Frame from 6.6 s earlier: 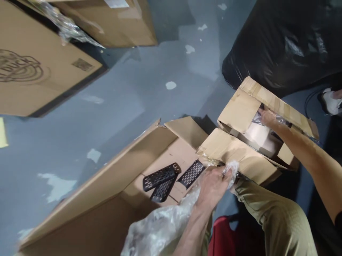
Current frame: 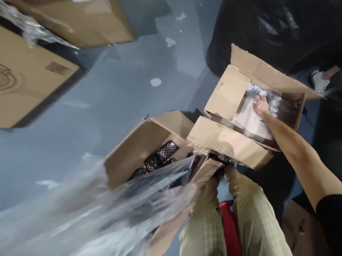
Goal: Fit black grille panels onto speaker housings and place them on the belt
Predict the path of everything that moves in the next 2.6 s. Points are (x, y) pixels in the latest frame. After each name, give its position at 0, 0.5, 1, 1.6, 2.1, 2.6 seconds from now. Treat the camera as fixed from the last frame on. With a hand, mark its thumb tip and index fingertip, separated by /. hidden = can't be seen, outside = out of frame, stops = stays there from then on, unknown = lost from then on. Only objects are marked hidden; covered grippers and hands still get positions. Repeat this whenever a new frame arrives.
clear bag of grille panels: (263, 97) (254, 117) (191, 173) (137, 222) hidden hidden
black perforated grille panel: hidden hidden (165, 228) (165, 228) (203, 161) (114, 220)
right hand: (254, 104)/(255, 99) (252, 114)/(254, 117) (194, 164)/(206, 167) (127, 216)/(125, 228) (206, 164)/(194, 152) (148, 196)/(143, 191)

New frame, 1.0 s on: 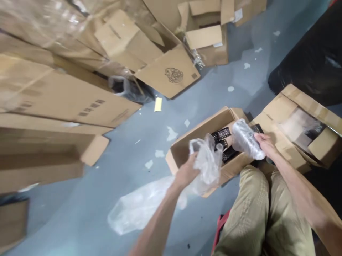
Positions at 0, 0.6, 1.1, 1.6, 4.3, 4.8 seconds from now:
clear plastic packaging bag: (192, 174) (201, 179) (205, 177) (199, 171) (236, 159) (218, 175)
clear bag of grille panels: (247, 139) (214, 154) hidden hidden hidden hidden
clear bag of grille panels: hidden hidden hidden hidden (310, 128) (278, 134)
black perforated grille panel: (259, 131) (259, 131) (253, 136) (225, 136) hidden hidden
left hand: (195, 172)/(198, 155) (195, 156)/(199, 166) (197, 154)/(192, 157) (186, 160)/(183, 162) (240, 164)/(235, 166) unknown
right hand: (253, 133)/(254, 141) (212, 148)/(210, 153) (249, 145)/(244, 134) (217, 146)/(215, 143) (307, 129)/(305, 126) unknown

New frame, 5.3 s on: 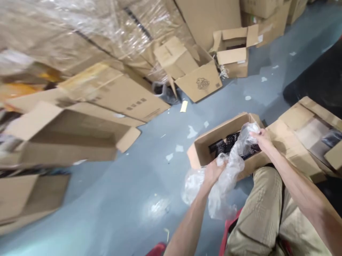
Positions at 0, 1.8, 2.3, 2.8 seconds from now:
clear plastic packaging bag: (219, 181) (194, 195) (218, 179) (218, 163)
clear bag of grille panels: (247, 139) (229, 142) hidden hidden
left hand: (225, 162)/(223, 164) (196, 170)/(191, 168) (223, 151)/(217, 156) (204, 155)/(197, 158)
right hand: (251, 132)/(259, 134) (229, 147)/(230, 149) (224, 185)/(224, 186) (277, 141)/(278, 144)

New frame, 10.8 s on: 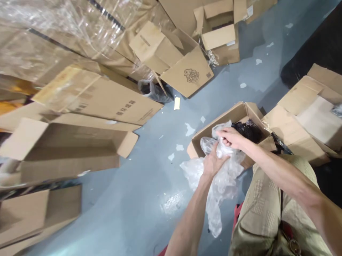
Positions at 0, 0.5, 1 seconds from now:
clear plastic packaging bag: (216, 178) (217, 169) (219, 160)
right hand: (211, 130)/(221, 133) (246, 129)/(246, 122) (248, 128)/(247, 124)

